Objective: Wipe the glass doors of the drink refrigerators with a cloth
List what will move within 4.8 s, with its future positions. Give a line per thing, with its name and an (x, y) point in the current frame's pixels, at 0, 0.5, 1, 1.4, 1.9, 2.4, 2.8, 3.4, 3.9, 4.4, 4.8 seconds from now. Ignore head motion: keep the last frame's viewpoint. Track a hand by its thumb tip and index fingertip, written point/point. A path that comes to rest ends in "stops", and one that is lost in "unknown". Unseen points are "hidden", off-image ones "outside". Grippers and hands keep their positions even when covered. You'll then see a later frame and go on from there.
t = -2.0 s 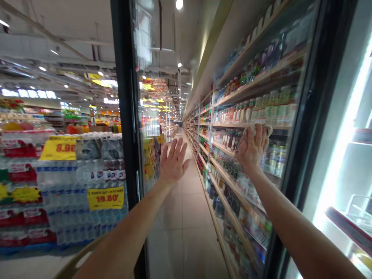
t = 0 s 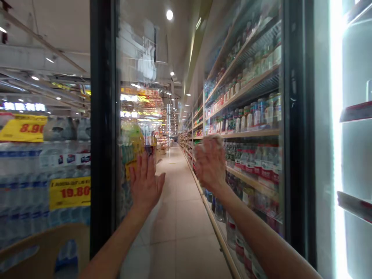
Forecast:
white patterned cleaning cloth: (212, 145) (194, 175) (222, 182) (248, 189) (231, 190) (208, 191) (146, 175) (148, 216) (177, 251) (193, 261) (201, 237)
left hand: (162, 174)/(151, 157) (160, 186)/(152, 169) (159, 196)/(152, 181) (159, 196)/(152, 182) (160, 193)/(154, 180) (202, 216)/(202, 198) (152, 189)/(150, 171) (156, 239)/(152, 222) (171, 266)/(178, 246) (183, 270)/(196, 256) (192, 249)/(201, 230)
right hand: (200, 160)/(199, 145) (190, 193)/(185, 178) (216, 195)/(214, 181) (229, 197)/(233, 183) (219, 203)/(219, 189) (211, 209)/(210, 185) (224, 202)/(229, 187) (219, 202)/(220, 186) (220, 203)/(220, 187) (223, 205)/(223, 188) (225, 207)/(227, 191)

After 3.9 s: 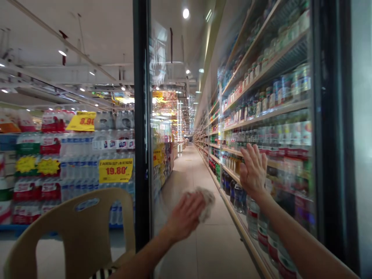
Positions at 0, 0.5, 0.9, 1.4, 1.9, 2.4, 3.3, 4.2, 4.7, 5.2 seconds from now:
white patterned cleaning cloth: (202, 202) (216, 213) (223, 192) (227, 197) (206, 155) (287, 160) (293, 171) (295, 169) (313, 166) (303, 180)
left hand: (197, 214)/(203, 197) (208, 219)/(219, 209) (215, 202)/(224, 187) (219, 208)/(231, 197) (205, 174)/(200, 154) (193, 172)/(189, 156) stops
right hand: (241, 164)/(241, 148) (244, 164)/(244, 148) (246, 165)/(248, 149) (247, 166)/(248, 149) (209, 165)/(209, 149) (274, 170)/(274, 155) (278, 179)/(281, 167) (268, 179)/(270, 166) (281, 175)/(285, 163) unknown

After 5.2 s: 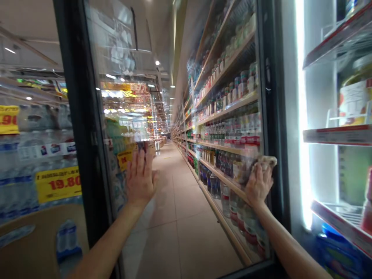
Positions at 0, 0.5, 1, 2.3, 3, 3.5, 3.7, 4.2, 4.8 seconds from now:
white patterned cleaning cloth: (256, 162) (249, 174) (240, 168) (254, 129) (185, 147) (210, 135) (224, 124) (202, 133) (225, 140)
left hand: (157, 171)/(152, 155) (162, 193)/(159, 179) (163, 193)/(158, 179) (157, 182)/(154, 166) (152, 167)/(145, 151) stops

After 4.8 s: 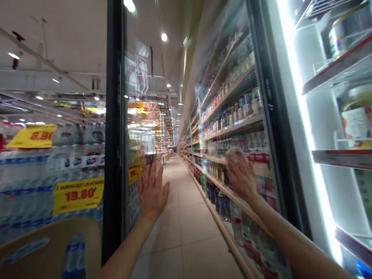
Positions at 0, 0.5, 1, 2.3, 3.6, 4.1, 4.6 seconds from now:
white patterned cleaning cloth: (235, 157) (228, 152) (239, 149) (148, 150) (167, 163) (179, 165) (191, 167)
left hand: (167, 181)/(163, 166) (167, 182)/(163, 167) (167, 183)/(164, 168) (169, 160)/(162, 145) (178, 168)/(171, 154) unknown
right hand: (232, 170)/(229, 159) (220, 170)/(218, 158) (223, 164)/(223, 151) (221, 169)/(221, 155) (205, 195)/(208, 178) (202, 195)/(207, 179) (203, 193)/(204, 178)

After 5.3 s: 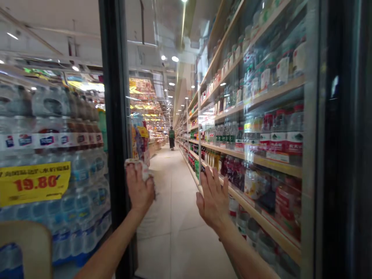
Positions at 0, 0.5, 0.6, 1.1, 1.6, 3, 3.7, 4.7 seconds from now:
white patterned cleaning cloth: (139, 173) (192, 211) (185, 208) (111, 190) (122, 202) (226, 231) (297, 236) (263, 234)
left hand: (153, 181)/(142, 168) (184, 217)/(191, 201) (181, 218)/(189, 202) (137, 202)/(123, 178) (131, 219)/(127, 184) (81, 268)/(25, 246) outside/(13, 261) (96, 271)/(53, 264)
right hand: (199, 191)/(201, 174) (201, 199)/(203, 179) (203, 202)/(203, 181) (202, 214)/(203, 189) (210, 227)/(210, 203) (215, 271)/(213, 232) (261, 257)/(267, 224) (240, 259)/(242, 234)

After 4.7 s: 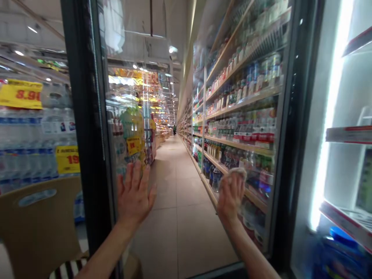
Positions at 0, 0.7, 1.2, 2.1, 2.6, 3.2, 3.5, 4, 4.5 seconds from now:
white patterned cleaning cloth: (236, 177) (257, 161) (256, 154) (230, 133) (194, 140) (231, 120) (188, 131) (210, 124) (193, 135)
left hand: (155, 183)/(150, 168) (155, 180)/(150, 165) (155, 180)/(150, 164) (155, 180)/(151, 165) (154, 181)/(149, 166) (151, 183)/(148, 168) (151, 184)/(148, 168) (149, 185)/(147, 169) (183, 164)/(184, 143)
right hand: (223, 191)/(225, 177) (236, 171)/(241, 157) (239, 164)/(246, 151) (219, 150)/(218, 135) (196, 155)/(189, 142) (216, 136)/(215, 120) (190, 146)/(181, 132) (204, 144)/(197, 130) (196, 147)/(197, 122)

